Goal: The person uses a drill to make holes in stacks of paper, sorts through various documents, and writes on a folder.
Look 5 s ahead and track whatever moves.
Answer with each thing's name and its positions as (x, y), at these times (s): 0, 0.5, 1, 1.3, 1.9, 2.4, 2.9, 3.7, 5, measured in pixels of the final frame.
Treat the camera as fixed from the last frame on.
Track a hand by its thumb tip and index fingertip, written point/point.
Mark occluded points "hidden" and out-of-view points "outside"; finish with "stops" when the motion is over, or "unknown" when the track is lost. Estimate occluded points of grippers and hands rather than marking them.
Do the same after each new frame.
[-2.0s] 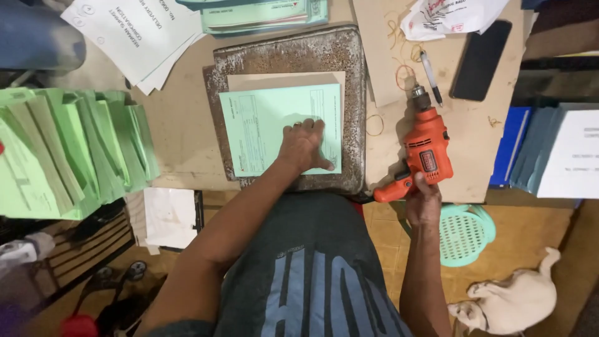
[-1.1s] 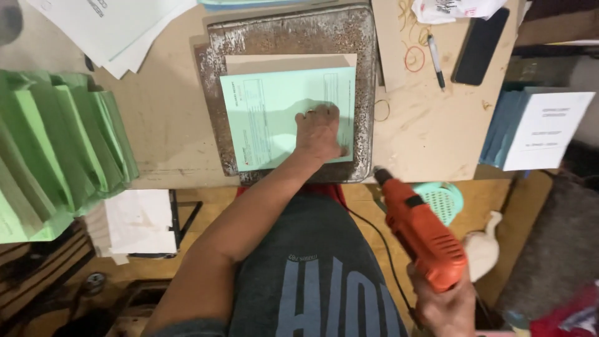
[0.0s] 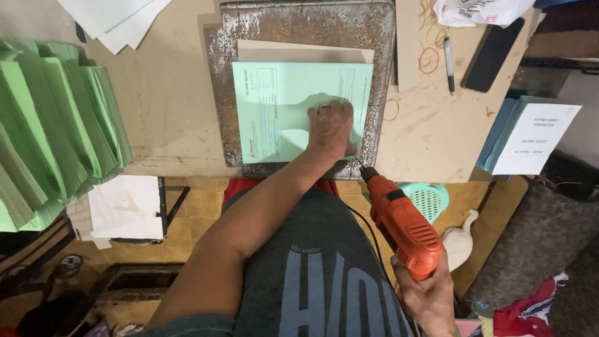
orange electric drill: (402, 223) (402, 220) (398, 214) (396, 207) (393, 206) (389, 201) (387, 198) (393, 206) (343, 223)
left hand: (356, 156)/(343, 112) (355, 155)/(343, 114) (351, 142)/(343, 114) (355, 145)/(344, 118) (347, 141)/(346, 116) (347, 141)/(344, 114) (347, 139)/(343, 115) (354, 143)/(345, 114) (302, 114)/(302, 117)
right hand: (396, 259)/(418, 234) (397, 258)/(424, 231) (397, 254)/(419, 214) (395, 247)/(421, 207) (394, 246)/(419, 202) (391, 242)/(414, 198) (390, 241)/(411, 197) (395, 251)/(425, 207) (343, 270)/(370, 227)

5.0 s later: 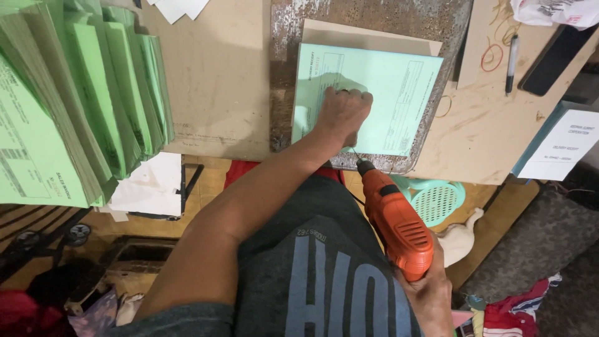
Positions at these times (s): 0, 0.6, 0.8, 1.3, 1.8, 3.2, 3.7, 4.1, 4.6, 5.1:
orange electric drill: (397, 221) (393, 217) (390, 213) (388, 207) (384, 201) (392, 218) (395, 248) (363, 240) (328, 219) (319, 214)
left hand: (355, 105)/(355, 108) (357, 109)/(357, 109) (351, 120)/(359, 114) (345, 125)/(360, 110) (348, 120)/(361, 108) (341, 121)/(359, 112) (330, 121)/(342, 119) (312, 118)/(313, 114) (301, 123)/(315, 110) (306, 113)/(319, 107)
right hand: (396, 267)/(425, 227) (396, 263)/(422, 221) (395, 261)/(417, 217) (389, 252)/(412, 209) (386, 248)/(409, 204) (382, 257)/(421, 225) (386, 288)/(422, 254) (360, 288)/(388, 248) (322, 270)/(355, 227) (314, 263)/(348, 219)

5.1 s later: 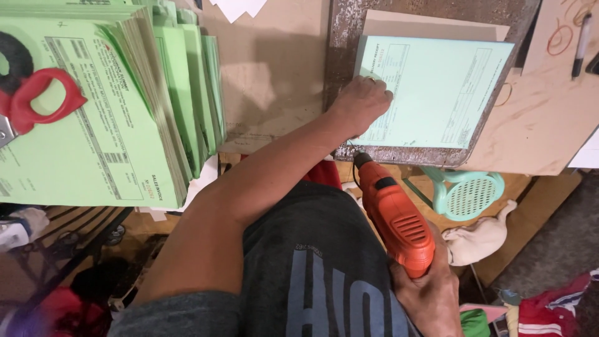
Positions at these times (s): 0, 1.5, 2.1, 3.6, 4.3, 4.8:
orange electric drill: (395, 213) (377, 199) (373, 195) (381, 209) (525, 203) (533, 147)
left hand: (361, 111)/(375, 104) (365, 104)/(376, 107) (362, 106)/(378, 105) (365, 107)/(376, 103) (395, 133)/(425, 114) (399, 143)/(401, 117)
right hand: (395, 263)/(425, 218) (378, 249)/(404, 204) (373, 239)/(395, 202) (378, 263)/(411, 219) (528, 222)/(503, 214) (523, 165)/(498, 165)

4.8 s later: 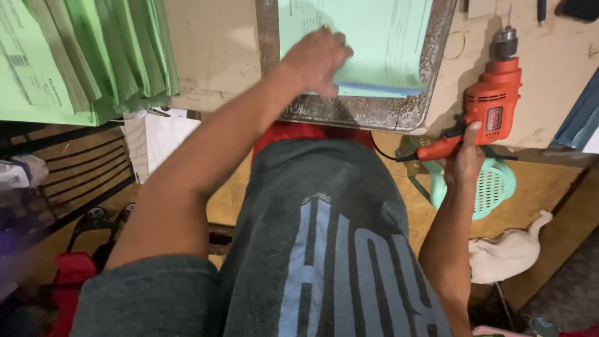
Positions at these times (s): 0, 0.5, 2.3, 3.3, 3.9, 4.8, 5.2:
orange electric drill: (492, 105) (487, 110) (496, 105) (456, 162) (455, 157) (431, 134) (436, 131)
stack of mint green receipt forms: (354, 42) (355, 53) hidden (351, 20) (350, 23) (353, 25) (355, 26)
right hand: (478, 123)/(461, 131) (467, 130)/(476, 134) (464, 124)/(469, 116) (441, 192)/(467, 183) (440, 189)/(469, 181) (424, 174)/(462, 142) (428, 170)/(470, 140)

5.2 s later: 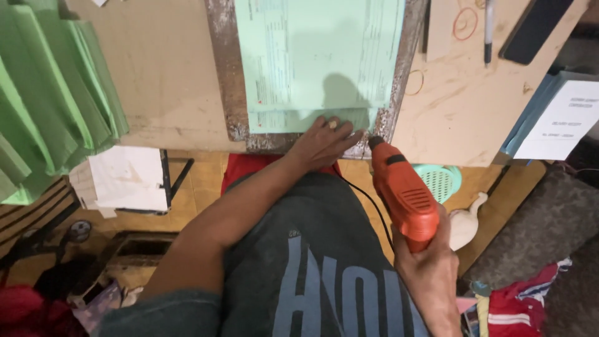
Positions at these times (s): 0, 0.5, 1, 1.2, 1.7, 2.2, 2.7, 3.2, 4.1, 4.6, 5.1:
orange electric drill: (402, 190) (373, 215) (344, 200) (343, 196) (320, 183) (317, 180) (317, 201) (279, 205) (232, 188) (220, 178) (215, 199)
stack of mint green receipt forms: (318, 61) (320, 59) (325, 57) (327, 57) (327, 56) (327, 57) (328, 53) (320, 56) stops
left hand: (344, 141)/(362, 130) (300, 132)/(300, 130) (303, 126)/(294, 122) (304, 125)/(293, 122) (306, 127)/(292, 123) (307, 127)/(293, 120) (306, 127)/(295, 128) (251, 117)/(246, 121) (253, 119)/(240, 129) (248, 119)/(240, 127) (244, 117)/(242, 122)
right hand: (398, 232)/(432, 198) (369, 255)/(404, 227) (344, 239)/(376, 218) (342, 237)/(378, 212) (334, 229)/(359, 186) (333, 224)/(353, 181) (325, 238)/(364, 200) (293, 245)/(326, 203) (256, 231)/(288, 185) (250, 222)/(271, 176) (243, 241)/(274, 191)

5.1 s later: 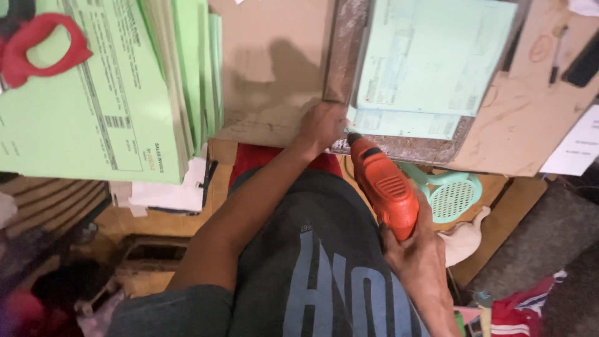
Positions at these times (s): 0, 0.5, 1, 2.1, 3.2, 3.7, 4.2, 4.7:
orange electric drill: (384, 185) (518, 205) (565, 142) (571, 159) stops
stack of mint green receipt forms: (431, 64) (441, 62) (444, 66) (426, 77) (437, 96) (524, 152) (383, 92) (398, 106)
left hand: (342, 118)/(337, 123) (366, 42)/(359, 44) (423, 28)/(388, 9) (404, 44)/(397, 10) (409, 107)/(349, 89) (503, 154)/(463, 121) (355, 105)/(318, 92) (377, 103)/(344, 90)
right hand: (389, 229)/(414, 183) (516, 224)/(494, 211) (540, 156)/(511, 147) (462, 112)/(470, 104) unknown

